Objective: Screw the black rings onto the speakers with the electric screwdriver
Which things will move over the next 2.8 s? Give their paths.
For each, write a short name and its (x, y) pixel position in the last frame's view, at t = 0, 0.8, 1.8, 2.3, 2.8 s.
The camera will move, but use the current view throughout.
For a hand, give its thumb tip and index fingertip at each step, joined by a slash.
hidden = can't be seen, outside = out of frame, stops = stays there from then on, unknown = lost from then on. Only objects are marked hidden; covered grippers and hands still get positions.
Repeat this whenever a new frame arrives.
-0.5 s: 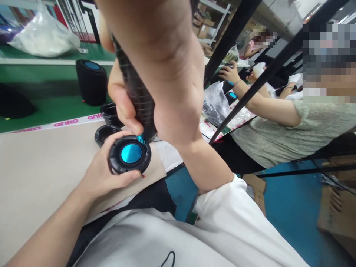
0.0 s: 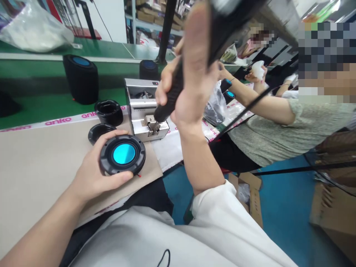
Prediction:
black electric screwdriver: (197, 48) (176, 45) hidden hidden (235, 8)
right hand: (168, 25)/(172, 52) (157, 40)/(157, 69) unknown

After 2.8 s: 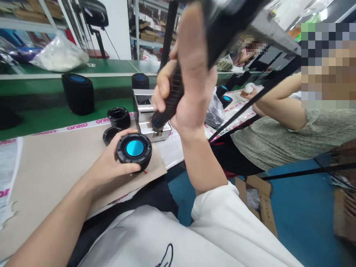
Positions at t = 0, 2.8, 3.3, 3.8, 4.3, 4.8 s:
black electric screwdriver: (203, 48) hidden hidden (178, 73) (111, 131) (119, 127)
black cylindrical speaker with blue end: (134, 151) outside (2, 111) (6, 111) stops
black cylindrical speaker with blue end: (7, 116) (7, 116) (7, 116) (52, 113) outside outside
left hand: (144, 163)/(135, 133) (5, 81)/outside (56, 89)/(16, 65) (65, 152)/(13, 122) (87, 172)/(47, 148) (86, 180)/(48, 150)

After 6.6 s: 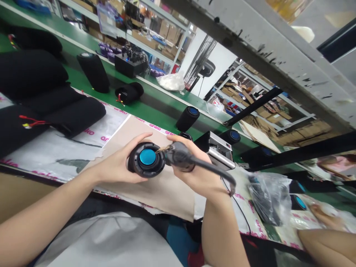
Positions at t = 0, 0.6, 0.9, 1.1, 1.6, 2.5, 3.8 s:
black electric screwdriver: (180, 156) (175, 167) (182, 152) (175, 151) (175, 157) (276, 187) hidden
black cylindrical speaker with blue end: (146, 159) (147, 159) (147, 158) (146, 158) (147, 159) (142, 160) (184, 178)
black plastic ring: (149, 159) (151, 158) (152, 156) (148, 157) (148, 158) (137, 159) (176, 174)
left hand: (148, 177)/(150, 134) (149, 178)/(155, 142) (151, 178)/(148, 125) (150, 178)/(146, 128) (152, 178)/(150, 128) (149, 173)/(149, 142) (193, 199)/(199, 167)
right hand: (169, 164)/(167, 142) (148, 173)/(167, 153) (157, 175)/(166, 141) (156, 176)/(161, 141) (149, 176)/(160, 144) (293, 178)/(268, 169) unknown

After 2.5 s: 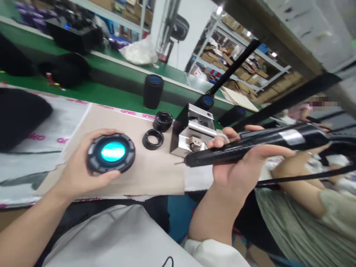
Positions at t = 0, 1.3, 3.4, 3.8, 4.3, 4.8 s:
black electric screwdriver: (253, 147) hidden hidden (245, 100) hidden hidden
black cylindrical speaker with blue end: (112, 154) (172, 161) stops
black plastic ring: (112, 154) (172, 161) stops
left hand: (121, 166)/(112, 132) (176, 178)/(177, 145) (178, 180)/(174, 144) (180, 180)/(175, 144) (178, 179)/(173, 135) (177, 180)/(173, 140)

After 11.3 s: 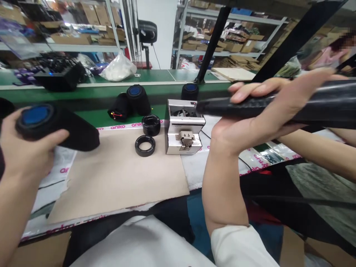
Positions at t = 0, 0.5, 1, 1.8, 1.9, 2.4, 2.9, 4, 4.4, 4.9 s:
black electric screwdriver: hidden (171, 116) (142, 141) (151, 159) (140, 157) (150, 155) (136, 166) (152, 162) (153, 159) (147, 159)
black cylindrical speaker with blue end: hidden (101, 168) (103, 167) (110, 167) (109, 168) (112, 170) (118, 172) (125, 168) stops
black plastic ring: (145, 145) (145, 145) (145, 145) (138, 155) (128, 157) (138, 153) (130, 167) stops

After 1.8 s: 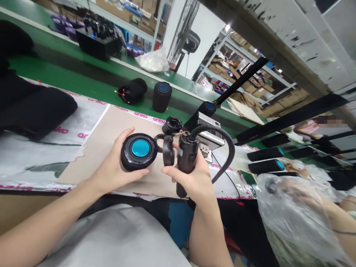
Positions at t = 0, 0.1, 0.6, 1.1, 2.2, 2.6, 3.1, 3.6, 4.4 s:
black electric screwdriver: (186, 159) (181, 155) (188, 157) (171, 161) (191, 163) (189, 160) (186, 159) (180, 163) (178, 162)
black cylindrical speaker with blue end: (139, 151) (139, 152) (141, 155) (154, 160) (160, 159) stops
black plastic ring: (168, 151) (162, 150) (170, 149) (159, 158) (164, 156) (161, 157) (161, 157) (159, 157) (156, 157)
left hand: (147, 166)/(132, 128) (146, 167)/(132, 126) (150, 173)/(133, 129) (162, 178)/(153, 140) (164, 179)/(151, 134) (164, 177)/(154, 133) (165, 178)/(155, 133) (164, 176)/(157, 135) (164, 193)/(164, 135)
right hand: (160, 166)/(173, 146) (154, 165)/(168, 141) (160, 165)/(175, 145) (150, 172)/(169, 150) (161, 176)/(179, 143) (158, 175)/(174, 143) (156, 174)/(171, 142) (154, 174)/(169, 145) (155, 177)/(168, 148)

